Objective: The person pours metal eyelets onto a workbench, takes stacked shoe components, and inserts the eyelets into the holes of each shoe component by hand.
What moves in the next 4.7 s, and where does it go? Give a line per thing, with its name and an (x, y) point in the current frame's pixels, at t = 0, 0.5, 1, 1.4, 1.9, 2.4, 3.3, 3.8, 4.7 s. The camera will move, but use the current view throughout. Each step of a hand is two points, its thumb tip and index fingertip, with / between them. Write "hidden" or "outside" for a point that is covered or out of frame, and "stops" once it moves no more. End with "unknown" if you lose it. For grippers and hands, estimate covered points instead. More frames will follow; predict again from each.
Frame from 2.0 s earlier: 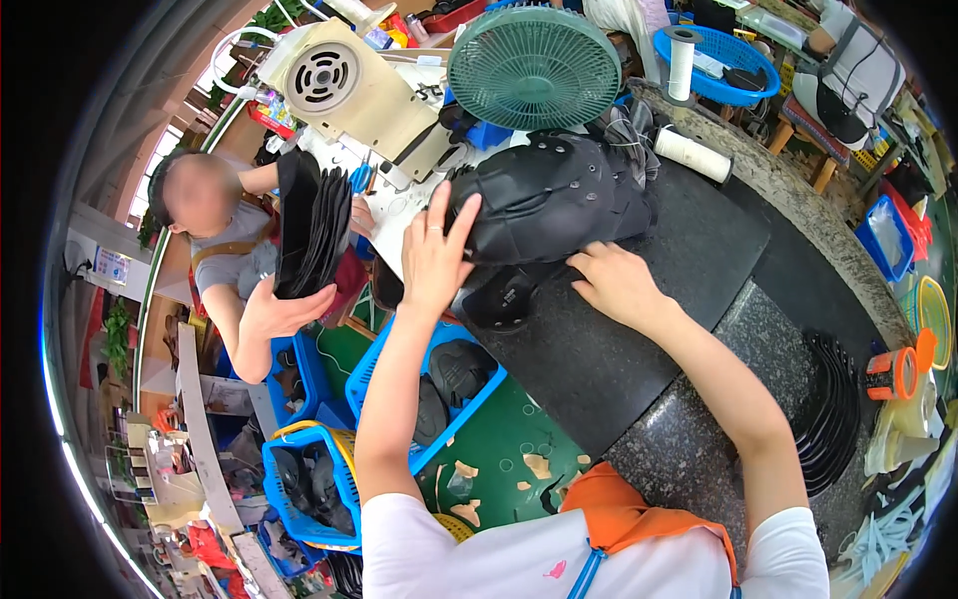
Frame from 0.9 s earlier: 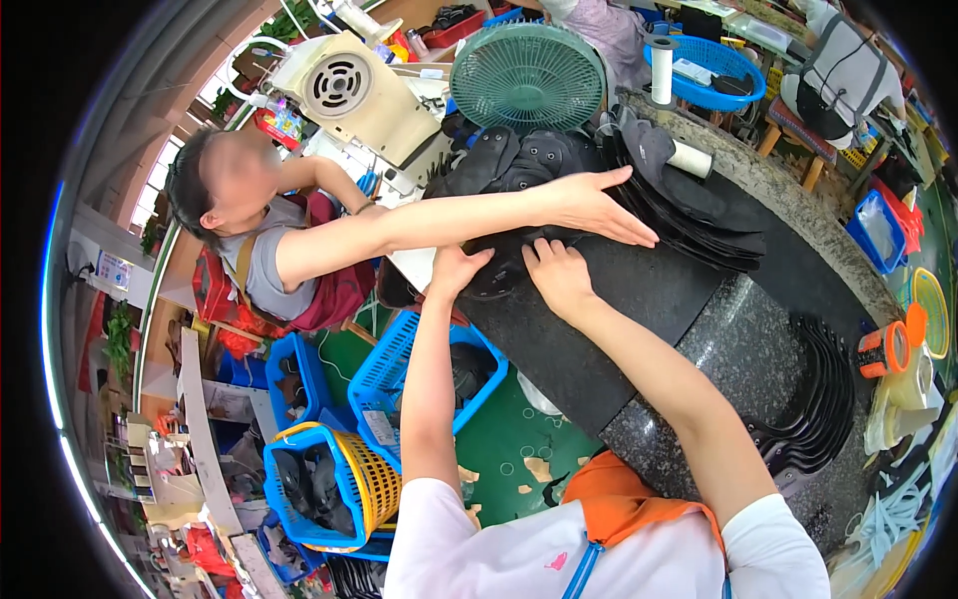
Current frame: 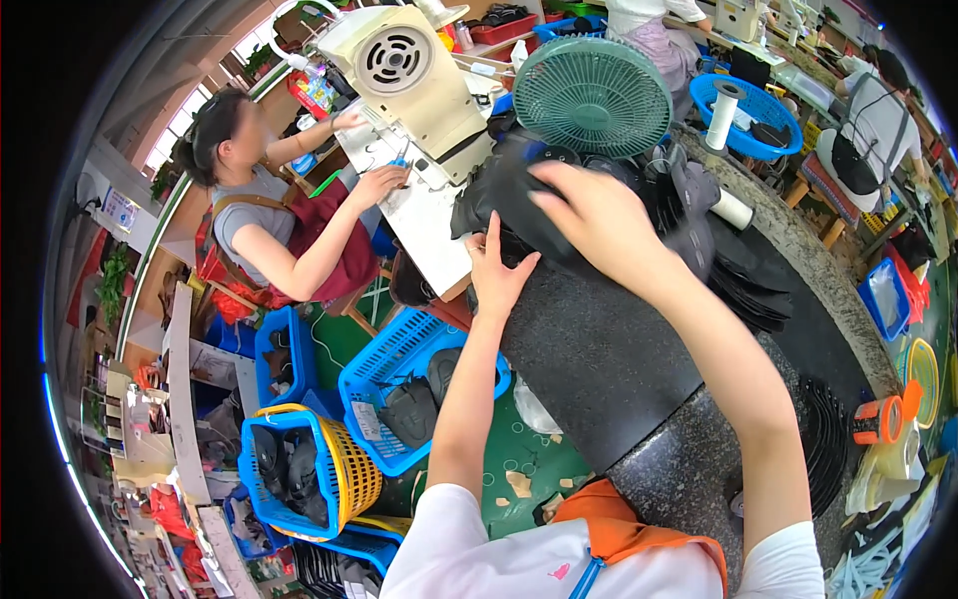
black shoe pieces bundle with eyelets: (531, 195) (531, 182) (551, 217) (557, 212) stops
stack of curved black shoe pieces: (711, 255) (711, 255) (711, 255) (728, 245) (748, 307) (746, 344) (746, 344) (722, 339) (789, 505)
fanned stack of black and purplish shoe pieces: (823, 442) (823, 442) (823, 442) (823, 442) (823, 442) (823, 442) (846, 338) (831, 364) (831, 364)
left hand: (535, 258)/(494, 215) (532, 259)/(495, 241) (528, 292)/(469, 256) (537, 265)/(475, 235) (595, 284)/(591, 252) (741, 380)/(746, 322) (810, 338)/(839, 321) (703, 350)/(674, 275) (702, 533)/(756, 472)
right hand: (541, 199)/(544, 181) (465, 208)/(473, 183) (532, 275)/(529, 242) (708, 290)/(714, 244) (774, 318)/(757, 292) (849, 500)/(855, 499) (817, 363)/(829, 355) (732, 451)/(765, 419) (874, 388)/(875, 403)

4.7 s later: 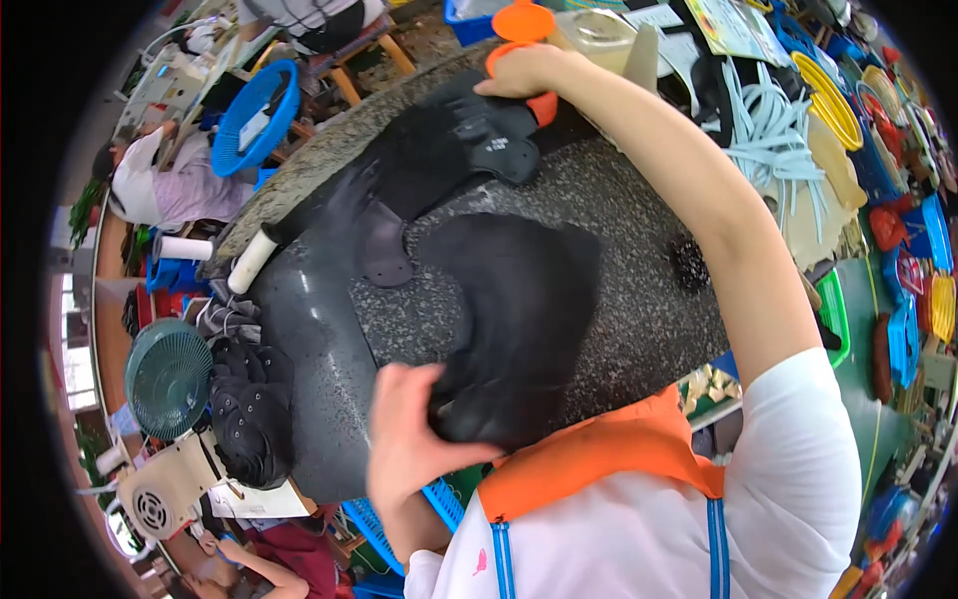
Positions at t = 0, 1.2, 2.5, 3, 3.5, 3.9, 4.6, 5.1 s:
stack of curved black shoe pieces: (516, 322) (568, 344) (554, 341) (552, 345) (552, 345) (557, 343) (554, 354) (540, 354)
small metal punch: hidden hidden (558, 266) (550, 266) (553, 262) (555, 272) (557, 285) (560, 278)
left hand: (496, 449)/(443, 372) (579, 309)/(565, 254) (582, 287)/(588, 278) (585, 294)/(583, 279) (587, 282)/(585, 278) (570, 297)/(551, 250) (573, 308)/(573, 291) (574, 301)/(561, 287)
right hand: (475, 93)/(510, 84) (671, 262)/(668, 246) (599, 282)/(589, 252) (596, 282)/(597, 246) (605, 279)/(604, 253) (632, 268)/(624, 251) (612, 283)/(612, 258) (660, 252)/(659, 215)

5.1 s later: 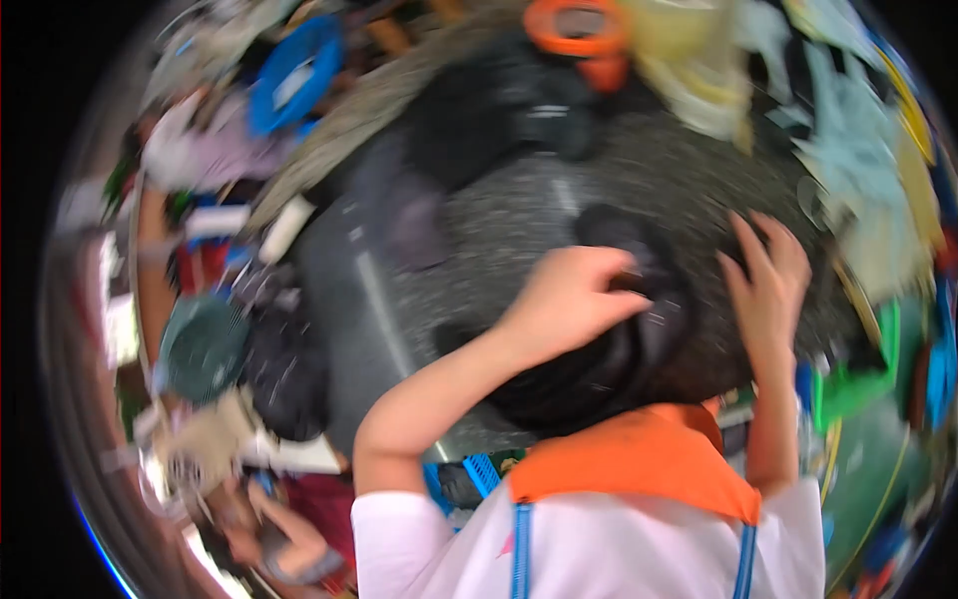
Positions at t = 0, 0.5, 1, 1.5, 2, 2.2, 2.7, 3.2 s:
stack of curved black shoe pieces: (591, 359) (609, 354) (596, 361) (609, 369) (604, 361) (597, 357) (598, 355) (601, 347)
left hand: (637, 305)/(625, 285) (650, 299)/(651, 299) (653, 315)/(665, 297) (666, 310)/(657, 282) (639, 290)/(644, 249) (653, 304)/(656, 291) (650, 294)/(648, 289) (656, 296)/(659, 282)
right hand: (737, 260)/(743, 219) (754, 261)/(757, 255) (667, 306)/(668, 286) (752, 268)/(755, 248) (685, 292)/(691, 283) (670, 291)/(674, 280) (676, 297)/(680, 282) (672, 289)/(677, 274)

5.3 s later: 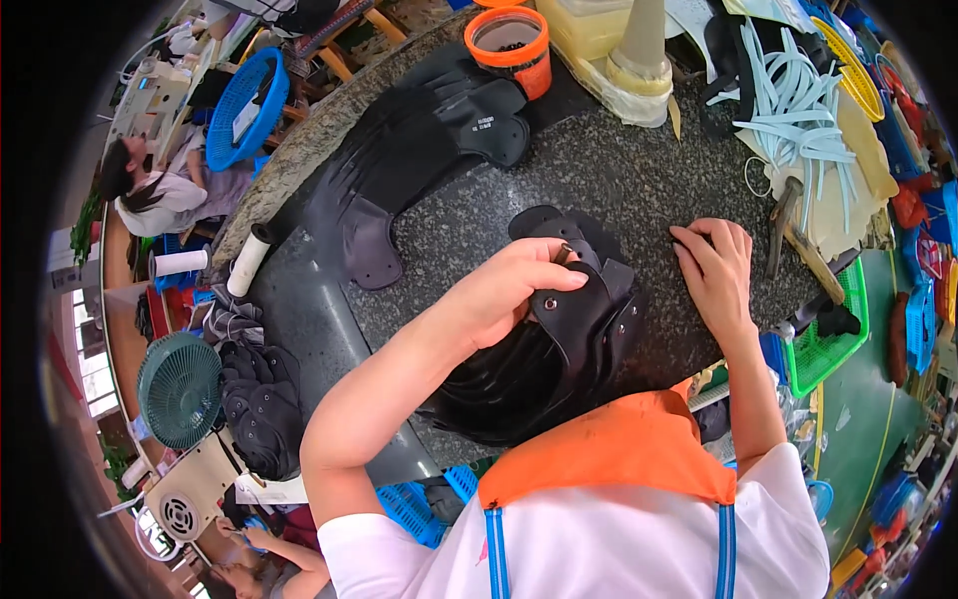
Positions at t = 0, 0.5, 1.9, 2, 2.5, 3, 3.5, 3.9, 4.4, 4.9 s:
small metal punch: (563, 255) hidden (553, 280) (542, 278) hidden hidden hidden (537, 257) stops
left hand: (584, 281)/(580, 269) (592, 310)/(591, 283) (585, 308)/(586, 296) (590, 304)/(584, 293) (551, 268)/(524, 234) (573, 280)/(577, 265) (561, 259)/(563, 260) (571, 277)/(575, 260) (579, 272)/(578, 265) (573, 280)/(576, 249)
right hand: (685, 250)/(683, 232) (682, 251)/(681, 235) (596, 290)/(596, 275) (589, 296)/(584, 278) (687, 256)/(686, 240) (608, 279)/(600, 265) (678, 252)/(683, 214) (638, 260)/(640, 251) (617, 270)/(611, 249) (584, 264)/(593, 254)

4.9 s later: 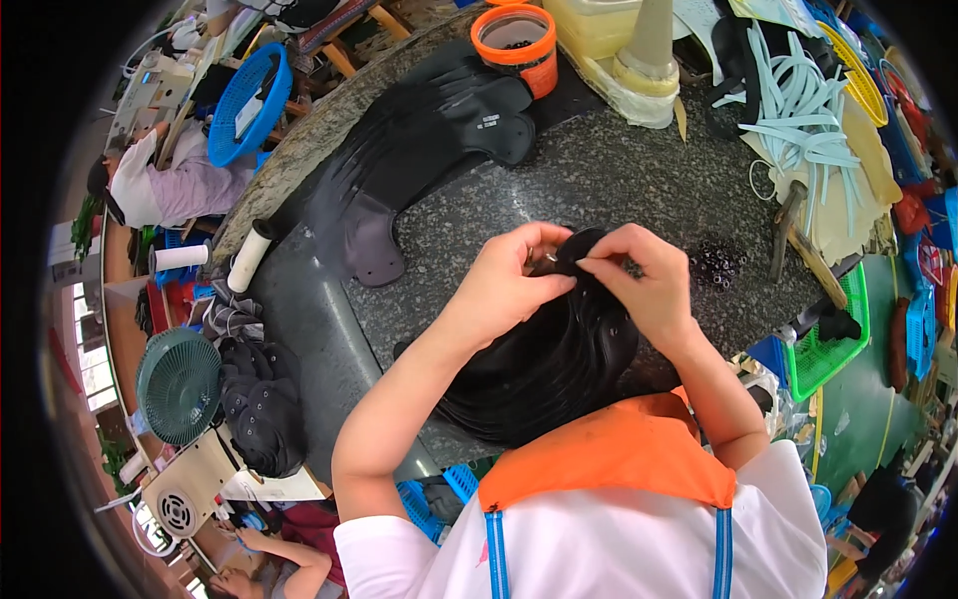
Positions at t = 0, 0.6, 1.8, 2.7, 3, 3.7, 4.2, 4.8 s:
stack of curved black shoe pieces: (546, 359) (555, 358) (556, 361) (561, 356) (565, 352) (567, 362) (562, 357) (575, 359)
small metal punch: (543, 261) (520, 252) hidden (507, 242) (525, 238) (532, 240) hidden hidden
left hand: (577, 279)/(580, 248) (566, 262)/(561, 255) (579, 264)/(564, 253) (544, 250)/(541, 247) (555, 249)/(559, 245) (576, 266)/(570, 251) (562, 254)/(552, 242) (522, 361)/(520, 258)
right hand: (588, 264)/(597, 253) (684, 252)/(682, 225) (699, 248)/(705, 215) (666, 264)/(668, 232) (671, 268)/(675, 259) (584, 265)/(573, 237) (698, 245)/(715, 203) (698, 263)/(697, 237)

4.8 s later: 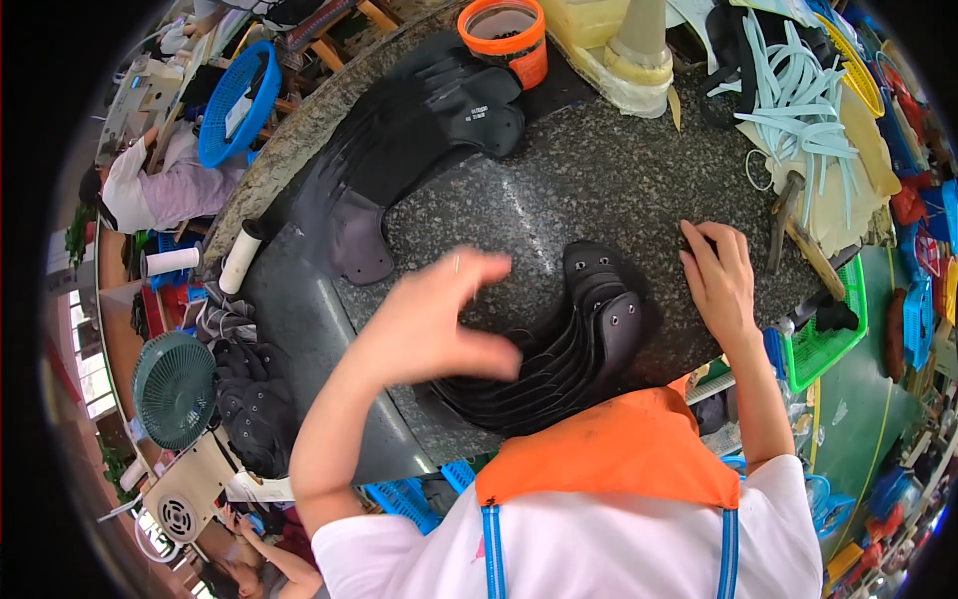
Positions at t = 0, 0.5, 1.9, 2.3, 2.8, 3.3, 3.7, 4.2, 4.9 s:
stack of curved black shoe pieces: (566, 356) (513, 282) (518, 311) (521, 313) (518, 310) (529, 308) (520, 313) (511, 318) (522, 307)
left hand: (511, 360)/(506, 254) (536, 367)/(453, 302) (536, 397)/(524, 392) (560, 394)/(551, 376) (517, 389)/(491, 383) (515, 393)/(499, 394) (512, 401)/(513, 395) (526, 405)/(521, 400) (506, 379)/(508, 377)
right hand: (691, 254)/(690, 227) (685, 247)/(681, 234) (558, 389)/(536, 384) (551, 394)/(516, 395) (685, 254)/(684, 224) (685, 245)/(686, 238) (555, 400)/(543, 401) (544, 408)/(523, 407) (556, 368)/(521, 360)

